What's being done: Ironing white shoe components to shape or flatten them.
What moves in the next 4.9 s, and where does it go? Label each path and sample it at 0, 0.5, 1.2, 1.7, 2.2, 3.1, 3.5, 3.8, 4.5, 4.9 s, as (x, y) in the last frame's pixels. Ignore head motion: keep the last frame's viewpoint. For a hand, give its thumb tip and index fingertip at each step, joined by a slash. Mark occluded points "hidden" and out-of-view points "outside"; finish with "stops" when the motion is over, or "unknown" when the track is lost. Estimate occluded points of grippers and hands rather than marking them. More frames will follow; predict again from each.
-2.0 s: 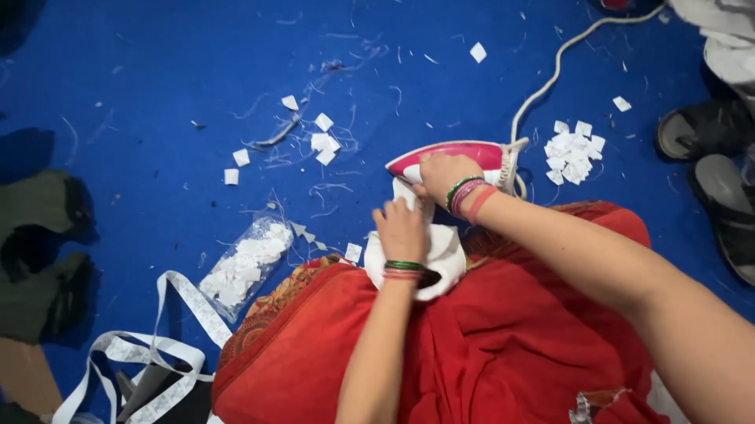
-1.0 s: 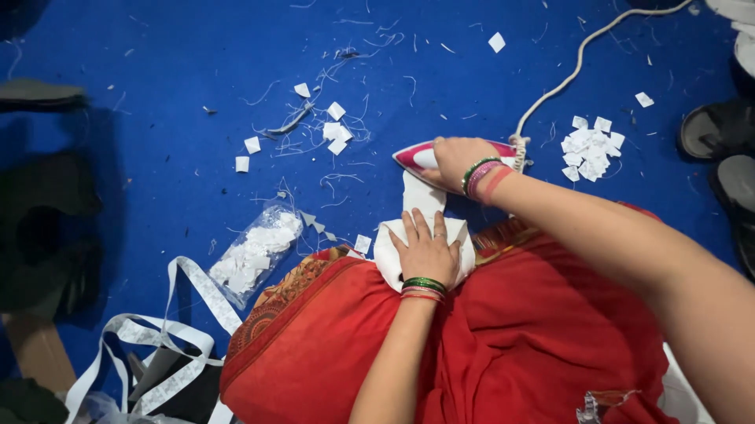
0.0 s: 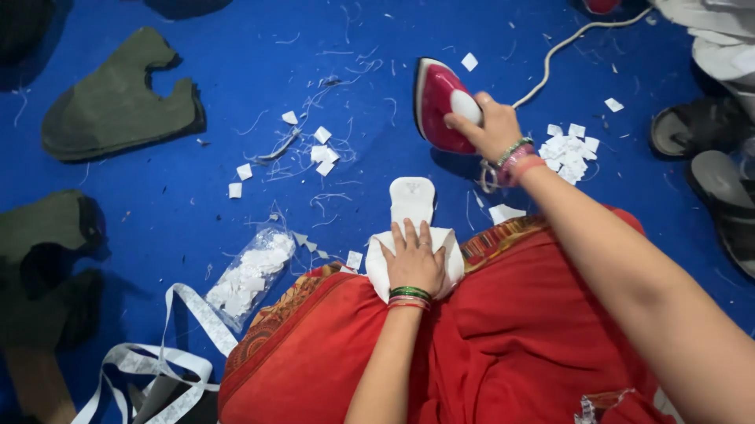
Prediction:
pink and white electric iron: (451, 108) (491, 149) (482, 126) (487, 143) stops
white shoe upper with tongue: (413, 247) outside hidden hidden hidden hidden hidden hidden hidden hidden
white shoe upper with tongue: hidden hidden outside outside outside (424, 253) (401, 245) (381, 241) (395, 262) (394, 260)
left hand: (444, 250)/(422, 220) (352, 30)/(328, 7) (310, 237)/(306, 229) unknown
right hand: (446, 117)/(470, 107) (485, 172)/(495, 164) (468, 158)/(489, 140) outside outside (464, 211)/(431, 208) (428, 277)/(406, 267) (399, 263)/(382, 245) (393, 280)/(396, 272) (390, 279)/(391, 268)

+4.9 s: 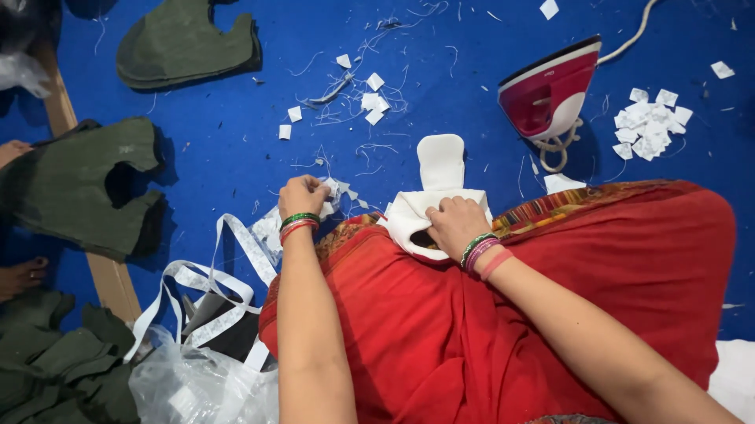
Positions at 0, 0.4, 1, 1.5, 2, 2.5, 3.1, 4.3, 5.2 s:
pink and white electric iron: (547, 94) (547, 94) (547, 94) (547, 94) (547, 94) (552, 96) (501, 134) (484, 111) (499, 41)
white shoe upper with tongue: (436, 210) (438, 218) (437, 224) (439, 227) (439, 226) (446, 221) (443, 220) stops
small white label: (327, 186) (333, 167) (445, 163) (448, 165) (444, 161) (445, 156) hidden hidden (448, 153)
left hand: (325, 187)/(321, 186) (330, 164)/(327, 160) (439, 158)/(439, 156) (440, 162)/(432, 162) (435, 196)/(436, 163) (432, 190)/(437, 158) (446, 183)/(446, 155) (482, 227)/(462, 190) (475, 226)/(461, 188)
right hand: (430, 228)/(433, 217) (436, 233)/(441, 220) (444, 225)/(460, 167) (449, 226)/(452, 164) (453, 221)/(453, 163) (544, 117)/(578, 101) (455, 157)/(473, 135) (439, 132)/(458, 116) (485, 49)/(521, 42)

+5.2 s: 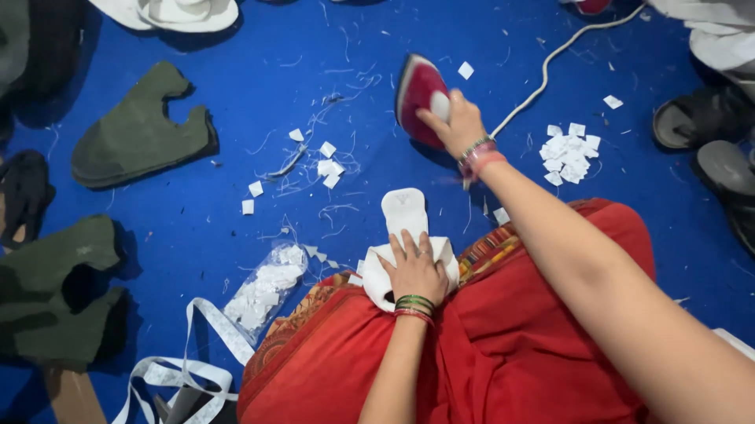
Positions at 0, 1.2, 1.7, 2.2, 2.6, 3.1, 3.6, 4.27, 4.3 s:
pink and white electric iron: (427, 106) (468, 123) stops
white shoe upper with tongue: (409, 259) (412, 256) (438, 187) hidden hidden hidden hidden hidden hidden
white shoe upper with red heel patch: (736, 376) (736, 376) (736, 376) (736, 376) (742, 386) outside (528, 283) (444, 247) (442, 248)
left hand: (441, 265)/(422, 232) (427, 245)/(419, 224) (285, 260)/(285, 249) (326, 240)/(329, 230) (337, 251)/(338, 241) (395, 284)/(370, 244) (477, 333)/(414, 274) (362, 279)/(351, 262) (391, 281)/(371, 258)
right hand: (417, 113)/(445, 104) (434, 196)/(444, 175) (490, 181)/(484, 146) (612, 18)/outside (695, 328)/(726, 314) outside (528, 318)/(509, 265) (477, 246)/(446, 238) (477, 242)/(446, 235)

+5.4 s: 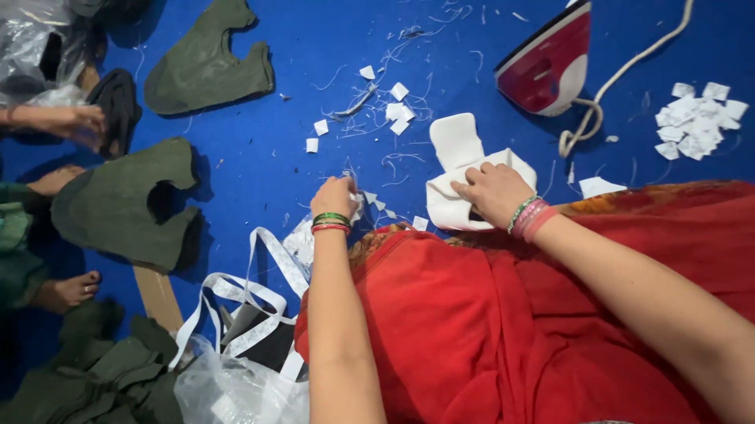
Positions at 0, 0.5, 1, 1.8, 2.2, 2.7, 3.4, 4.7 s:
pink and white electric iron: (547, 66) (547, 66) (547, 66) (547, 66) (547, 66) (503, 103) (505, 118) (497, 117)
white shoe upper with red heel patch: (475, 183) (460, 208) (465, 211) (471, 205) (474, 206) (474, 209) (477, 206) (480, 206)
small white label: hidden (352, 161) (440, 152) (464, 144) (465, 142) (466, 145) hidden hidden
left hand: (353, 200)/(354, 194) (350, 162)/(347, 158) (429, 149)/(430, 143) (456, 174)/(455, 149) (455, 177)/(459, 148) (455, 175)/(459, 149) (514, 213)/(494, 175) (515, 216)/(495, 174)
right hand: (473, 202)/(456, 186) (464, 217)/(459, 188) (472, 218)/(476, 158) (479, 213)/(471, 146) (522, 115)/(553, 95) (478, 114)/(508, 87) (465, 141)/(490, 117) (462, 135)/(487, 111)

